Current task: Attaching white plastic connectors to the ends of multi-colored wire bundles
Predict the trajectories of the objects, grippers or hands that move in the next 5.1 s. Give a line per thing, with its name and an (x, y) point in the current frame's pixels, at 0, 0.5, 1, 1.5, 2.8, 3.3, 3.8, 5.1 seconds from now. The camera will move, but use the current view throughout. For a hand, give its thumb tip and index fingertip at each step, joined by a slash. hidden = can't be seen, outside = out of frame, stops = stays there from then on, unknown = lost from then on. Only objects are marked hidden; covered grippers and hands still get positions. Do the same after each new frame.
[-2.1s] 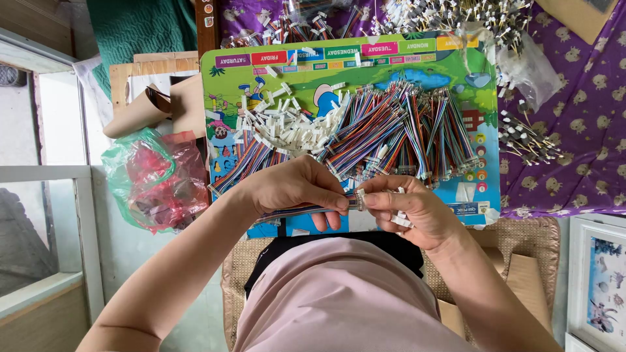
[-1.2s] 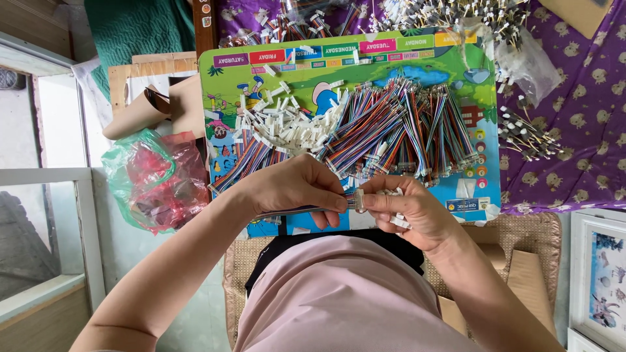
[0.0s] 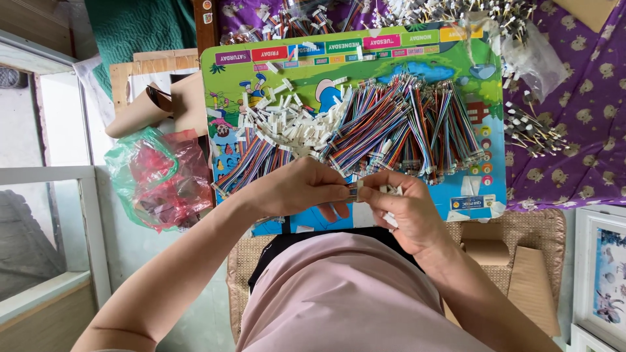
multi-colored wire bundle: (344, 191) (347, 194) (339, 186) (256, 171) hidden hidden hidden hidden
multi-colored wire bundle: hidden hidden hidden hidden (355, 158) (340, 175) (341, 213) (340, 220)
handful of white plastic connectors: (391, 215) (391, 218) (382, 213) (401, 189) (386, 205) (383, 218) (402, 197) (400, 201)
left hand: (348, 195)/(353, 206) (350, 198)/(346, 215) (343, 188)/(331, 205) (342, 166)/(335, 150) (354, 174)/(358, 185) (345, 129)/(351, 142) (380, 195)/(377, 204) (378, 197)/(375, 208)
right hand: (361, 193)/(358, 187) (359, 197)/(360, 189) (354, 190)/(352, 184) (392, 155)/(376, 165) (351, 206)/(355, 212) (351, 232)/(352, 233) (381, 161)/(379, 182) (375, 174)/(364, 167)

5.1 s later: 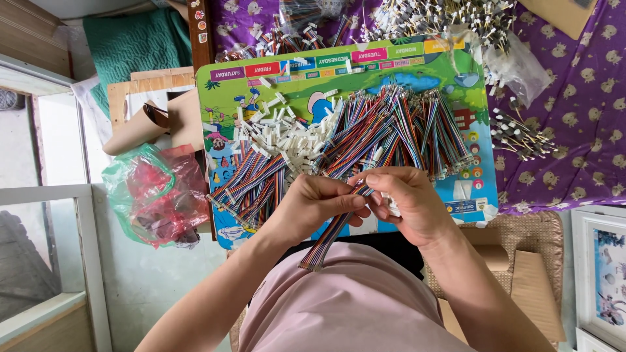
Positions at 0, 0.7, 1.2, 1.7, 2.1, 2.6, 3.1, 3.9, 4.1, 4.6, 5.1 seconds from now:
multi-colored wire bundle: (335, 226) (321, 217) (315, 232) (309, 233) (300, 227) (297, 224) (300, 224) (297, 222) (296, 224) (299, 228) (300, 229)
handful of white plastic connectors: (392, 205) (387, 201) (393, 212) (396, 221) (399, 221) (398, 223) (401, 226) (400, 225) (395, 217) stops
white plastic connector: hidden hidden (363, 196) (360, 208) (360, 208) (358, 211) (360, 214) (359, 213) (355, 216) (357, 218) (358, 221)
left hand: (370, 201)/(368, 213) (357, 186)/(355, 198) (358, 226)/(356, 231) (353, 221)/(354, 227) (349, 225)/(350, 228) (345, 223)/(344, 225) (348, 228)/(350, 228) (346, 226)/(353, 220) (343, 229)/(350, 223) (345, 232)/(352, 225) (347, 232)/(354, 226)
right hand: (367, 180)/(356, 174) (373, 184)/(350, 163) (365, 198)/(356, 184) (364, 212)/(354, 201) (371, 210)/(358, 201) (366, 212)/(354, 203) (370, 216)/(359, 207) (364, 213)/(358, 207) (360, 218)/(356, 213) (359, 221)/(355, 214) (360, 226)/(358, 218)

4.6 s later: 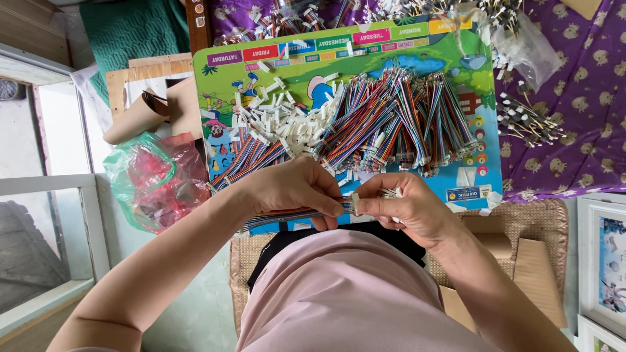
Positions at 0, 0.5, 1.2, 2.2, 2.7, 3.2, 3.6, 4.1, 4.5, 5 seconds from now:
multi-colored wire bundle: (295, 213) (297, 215) (343, 205) (338, 190) (275, 194) hidden hidden hidden hidden hidden
multi-colored wire bundle: hidden hidden hidden hidden hidden hidden (351, 140) (334, 164) (329, 190) (328, 209)
handful of white plastic connectors: (394, 203) (394, 203) (393, 207) (386, 204) (391, 197) (384, 199) (375, 213) (373, 202) (395, 196) (386, 190)
left hand: (342, 217)/(350, 211) (345, 217)/(352, 212) (343, 209)/(347, 214) (339, 194)/(332, 204) (294, 156)/(298, 162) (327, 162)/(329, 162) (349, 182)/(347, 165) (339, 142)/(347, 145) (353, 156)/(354, 165) (362, 183)/(358, 192)
right hand: (357, 206)/(353, 199) (358, 211)/(356, 204) (359, 207)/(357, 203) (354, 196)/(353, 189) (374, 170)/(369, 170) (373, 166)/(366, 177) (347, 188)/(346, 195) (344, 212)/(348, 216) (365, 161)/(355, 166) (354, 158)/(348, 160)

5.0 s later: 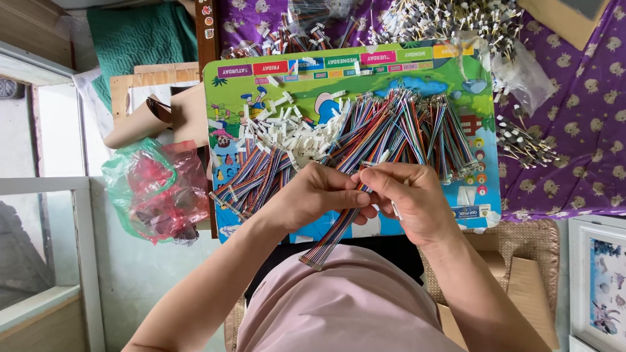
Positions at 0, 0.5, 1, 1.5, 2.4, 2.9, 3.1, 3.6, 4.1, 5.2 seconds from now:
multi-colored wire bundle: (339, 225) (332, 203) (329, 230) (325, 226) (325, 224) (347, 216) (307, 231) (305, 229) (308, 223) (338, 201)
handful of white plastic connectors: (396, 208) (389, 204) (381, 209) (384, 214) (389, 219) (391, 219) (396, 227) (396, 227) (397, 217) (390, 206)
white plastic connector: hidden hidden (370, 188) (367, 192) (363, 200) (360, 213) (362, 215) (360, 216) (361, 211) (358, 202)
left hand: (374, 200)/(370, 209) (359, 188)/(359, 195) (365, 221)/(364, 225) (360, 213)/(359, 219) (360, 214)/(359, 220) (351, 224)/(352, 227) (347, 230)/(349, 229) (349, 232)/(349, 230) (350, 222)/(350, 224) (345, 208)/(335, 222)
right hand: (365, 176)/(359, 177) (375, 170)/(357, 167) (370, 176)/(358, 174) (367, 193)/(351, 184) (370, 198)/(362, 195) (360, 224)/(356, 213) (368, 220)/(361, 210) (368, 217)/(360, 211) (361, 216)/(357, 207) (358, 205)/(358, 196)

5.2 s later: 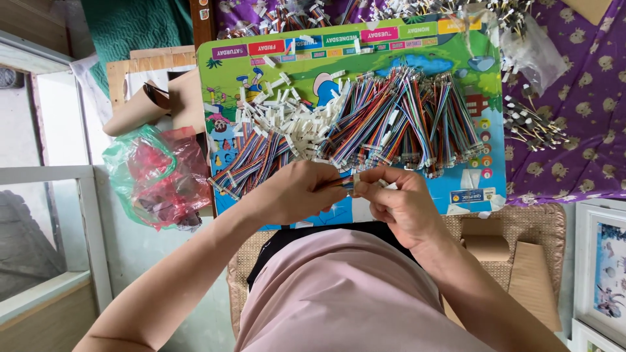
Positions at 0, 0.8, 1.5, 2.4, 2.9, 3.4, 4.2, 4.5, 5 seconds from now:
multi-colored wire bundle: hidden hidden hidden (352, 138) (332, 171) (330, 205) (334, 211) (332, 212) (323, 215)
handful of white plastic connectors: (388, 189) (375, 194) (392, 195) hidden hidden hidden (401, 199) (396, 203) hidden
white plastic connector: (356, 185) (344, 191) hidden hidden hidden hidden hidden hidden hidden
left hand: (342, 191)/(331, 205) (336, 194)/(322, 204) (299, 146)/(296, 136) (366, 180)/(362, 194) (327, 118)/(342, 120) (373, 184)/(370, 196) (376, 190)/(375, 203) (368, 188)/(367, 196) (365, 190)/(363, 201)
right hand: (356, 188)/(356, 179) (345, 195)/(346, 189) (387, 159)/(373, 172) (352, 200)/(361, 210) (342, 226)/(357, 238) (374, 157)/(370, 180) (380, 164)/(374, 177) (375, 164)/(371, 184) (367, 167)/(360, 170)

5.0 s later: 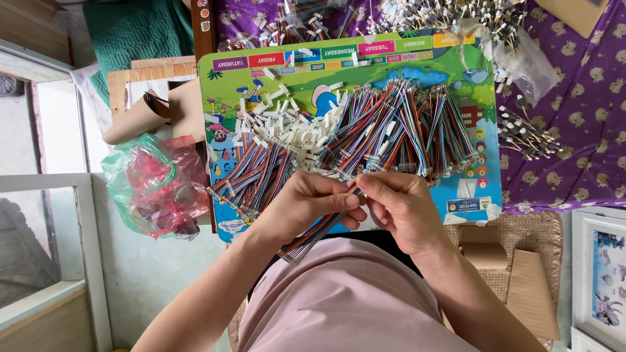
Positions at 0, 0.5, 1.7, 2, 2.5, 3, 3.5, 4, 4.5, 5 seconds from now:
multi-colored wire bundle: (322, 225) (325, 226) (326, 228) (333, 214) (354, 208) (350, 212) (308, 230) stops
handful of white plastic connectors: hidden hidden (388, 217) (385, 213) (381, 216) (391, 220) (399, 230) (401, 232) stops
white plastic connector: hidden hidden hidden hidden hidden (361, 208) (362, 212) (364, 214) (366, 218) (365, 222)
left hand: (362, 201)/(361, 212) (367, 197)/(367, 212) (359, 206)/(360, 217) (358, 199)/(360, 208) (361, 217)/(362, 224) (355, 217)/(356, 226) (354, 228)/(354, 233) (354, 229)/(354, 233) (358, 233)/(358, 236) (355, 237)/(355, 238)
right hand: (365, 178)/(358, 181) (362, 172)/(356, 189) (369, 189)/(360, 192) (372, 180)/(355, 184) (366, 200)/(357, 191) (363, 215)/(355, 201) (371, 218)/(361, 205) (374, 220)/(363, 207) (377, 223)/(367, 212) (375, 225)/(365, 213)

